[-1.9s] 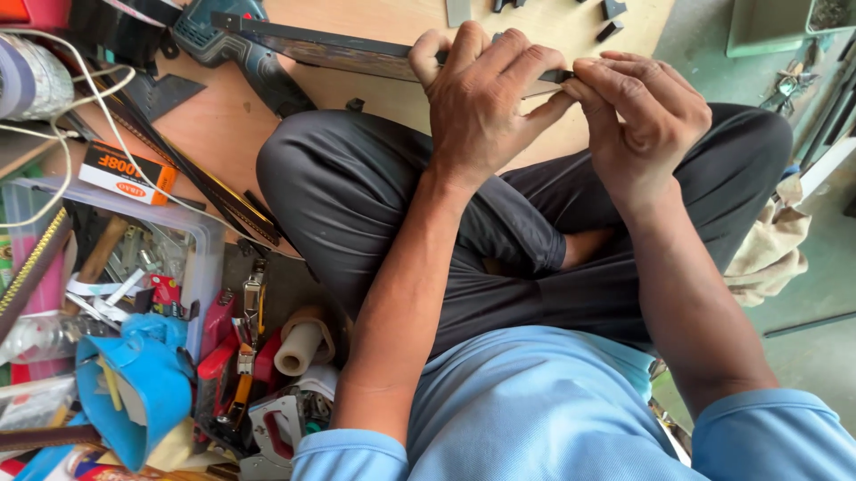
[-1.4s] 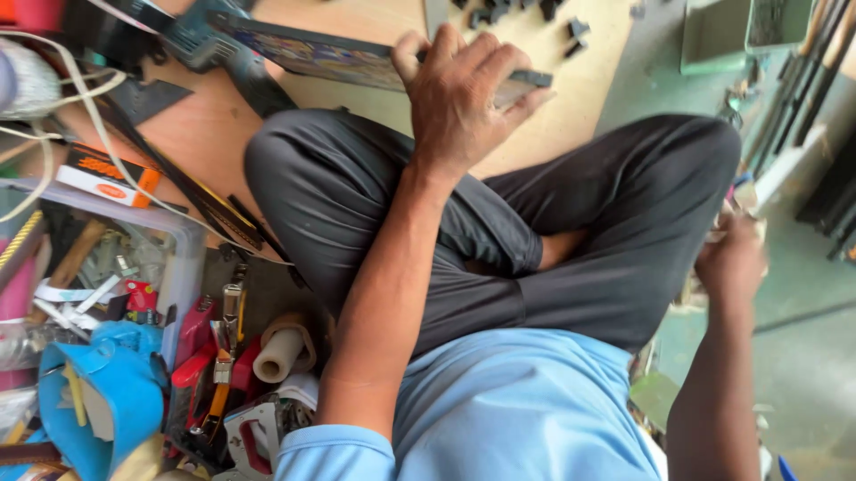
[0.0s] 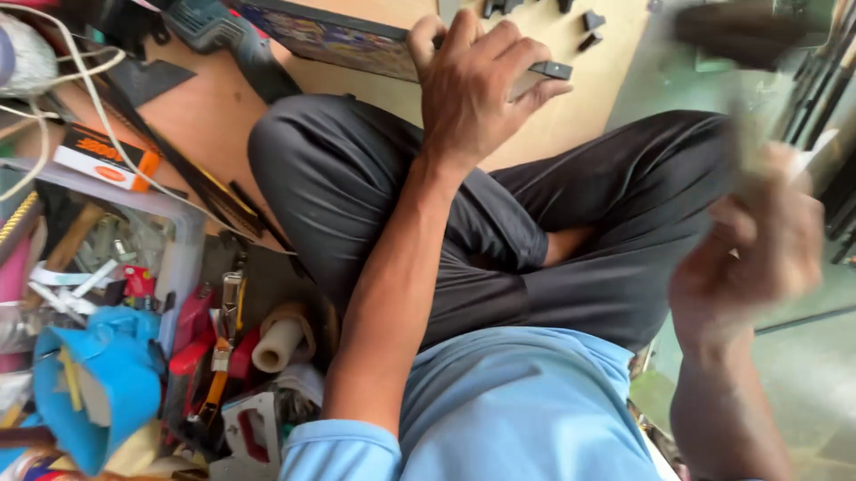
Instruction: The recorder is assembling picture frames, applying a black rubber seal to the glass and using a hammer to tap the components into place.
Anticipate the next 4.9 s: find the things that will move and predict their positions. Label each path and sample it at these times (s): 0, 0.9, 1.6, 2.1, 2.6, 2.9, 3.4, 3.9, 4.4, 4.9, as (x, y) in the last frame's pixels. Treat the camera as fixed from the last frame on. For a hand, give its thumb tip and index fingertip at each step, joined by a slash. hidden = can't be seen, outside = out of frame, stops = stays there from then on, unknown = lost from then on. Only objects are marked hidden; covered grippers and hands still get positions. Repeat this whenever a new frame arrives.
black-edged picture frame with blue deity print: (381, 47) (568, 43) (615, 71) (601, 82) (606, 79) (620, 79) (548, 86) (558, 79) (594, 71) (590, 79)
left hand: (571, 85)/(542, 58) (473, 42)/(462, 31) (530, 76)/(520, 69) (508, 114)/(518, 91) (507, 103)/(518, 83) (508, 108)/(510, 102) (488, 120)/(481, 94) (482, 117)/(482, 87) (501, 116)/(497, 93) (488, 113)/(487, 103)
right hand: (725, 212)/(741, 173) (817, 49)/(821, 40) (771, 35)/(776, 32) (804, 12)/(813, 12) outside outside (528, 100)/(547, 89) (500, 86)/(511, 79) (496, 136)/(496, 98) (793, 151)/(782, 147)

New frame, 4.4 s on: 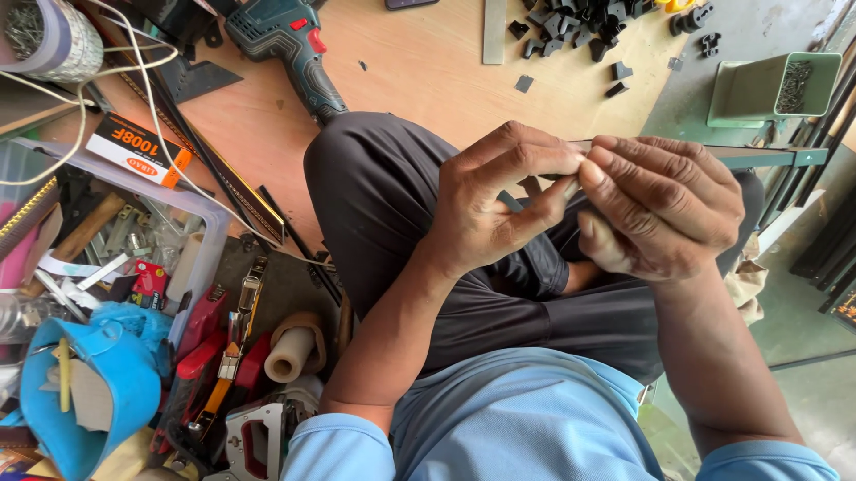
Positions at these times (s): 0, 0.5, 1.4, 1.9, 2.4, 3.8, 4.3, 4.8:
black-edged picture frame with blue deity print: (682, 155) (723, 169) (738, 188) (696, 197) (689, 195) outside hidden hidden
hammer with wooden handle: hidden hidden outside outside (702, 199) (722, 318) stops
left hand: (574, 179)/(579, 161) (563, 176)/(570, 170) (562, 149)/(568, 151) (576, 159)/(577, 160) (562, 161)/(553, 141) (789, 181)/outside outside outside
right hand: (578, 202)/(581, 167) (804, 219)/(794, 214) outside (772, 255)/(789, 206) (748, 280)/(753, 237) (800, 290)/(832, 272) unknown

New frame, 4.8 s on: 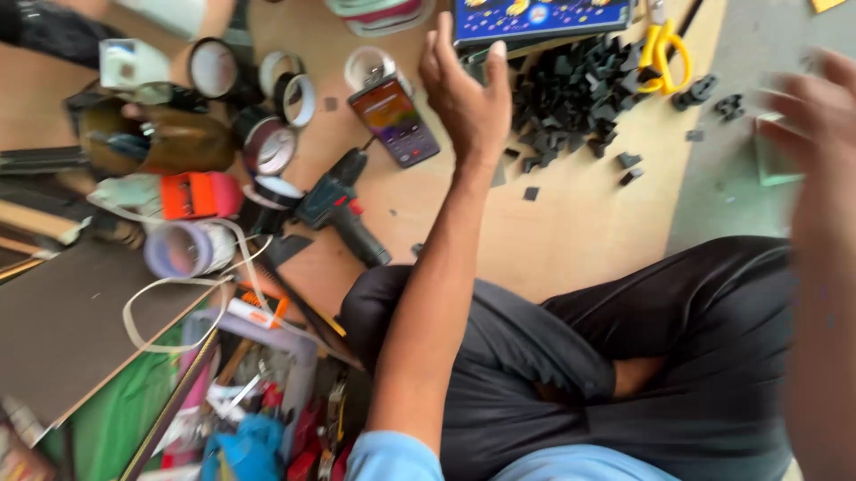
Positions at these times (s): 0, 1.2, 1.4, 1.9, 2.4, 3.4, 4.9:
black-edged picture frame with blue deity print: (542, 16) (494, 48) (459, 80) (362, 245) (428, 232) (437, 234) (448, 218)
small black plastic corner piece: (627, 160) (627, 160) (648, 147) (663, 135) (626, 171) (591, 199) (574, 222)
left hand: (500, 49)/(445, 17) (471, 20)/(467, 45) (506, 29)/(504, 36) (514, 187)/(522, 169) (581, 245)/(516, 198) (564, 234)/(523, 198) (576, 236)/(532, 213)

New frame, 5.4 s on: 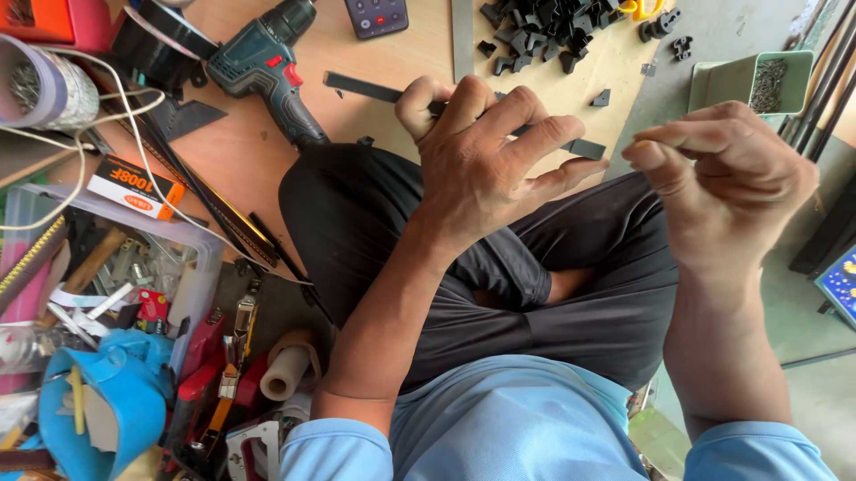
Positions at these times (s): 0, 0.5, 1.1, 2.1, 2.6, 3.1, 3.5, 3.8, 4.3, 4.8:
hammer with wooden handle: (713, 336) (713, 336) (713, 336) (713, 336) (713, 336) (713, 336) (799, 303) outside (777, 216) (728, 271)
left hand: (599, 164)/(576, 124) (589, 166)/(565, 124) (584, 157)/(564, 124) (587, 155)/(560, 121) (586, 153)/(571, 119) (585, 153)/(574, 131) (599, 164)/(578, 137) stops
right hand: (640, 136)/(654, 134) (598, 147)/(605, 137) (590, 149)/(599, 138) (595, 145)/(605, 133) (594, 139)/(601, 134) (802, 191)/(796, 188) (705, 272)/(722, 262) (837, 278)/outside (764, 260)/(758, 219) outside

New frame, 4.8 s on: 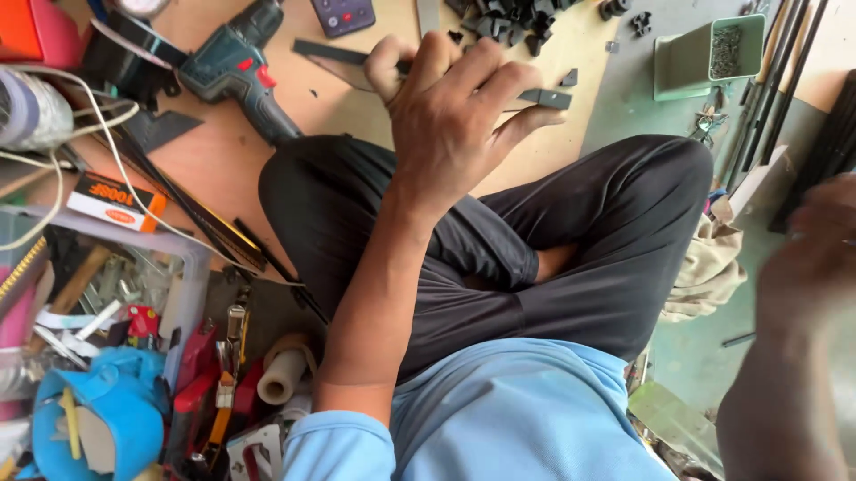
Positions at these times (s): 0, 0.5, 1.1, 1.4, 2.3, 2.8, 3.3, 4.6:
black-edged picture frame with blue deity print: (428, 75) (438, 92) (533, 58) (521, 37) (588, 52) (563, 52) (555, 45) (571, 44)
hammer with wooden handle: (684, 230) (688, 254) (681, 272) (681, 272) (681, 272) hidden hidden hidden
left hand: (558, 116)/(533, 79) (548, 108)/(523, 76) (444, 83)/(431, 70) (434, 70)/(423, 59) (472, 83)/(462, 58) (458, 65)/(464, 49) (464, 71)/(463, 53) (465, 70)/(464, 60)
right hand: (829, 174)/(841, 156) (671, 252)/(686, 239) (716, 164)/(722, 150) (738, 80)/(733, 65) (751, 53)/(749, 51) (629, 36)/(620, 42) (472, 51)/(482, 55) (538, 63)/(544, 64)

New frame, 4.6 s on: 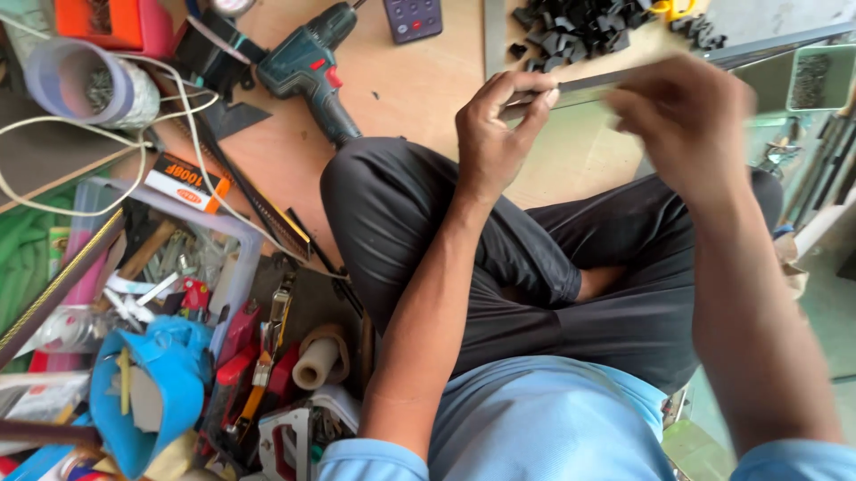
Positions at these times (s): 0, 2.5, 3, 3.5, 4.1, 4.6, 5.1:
black-edged picture frame with blue deity print: (669, 73) (574, 111) (680, 75) (571, 111) (424, 79) (425, 97) (426, 98)
hammer with wooden handle: hidden (756, 147) (813, 209) (781, 288) hidden hidden hidden
left hand: (551, 93)/(552, 83) (542, 91)/(526, 104) (594, 88)/(581, 69) (515, 84)/(521, 82) (519, 113)/(518, 100) (520, 119)/(517, 109) (526, 109)/(519, 110)
right hand: (629, 90)/(635, 91) (674, 183)/(674, 131) (765, 253)/(792, 246) (768, 278)/(781, 266) (599, 93)/(591, 78) (545, 74)/(548, 60) (544, 45)/(543, 45)

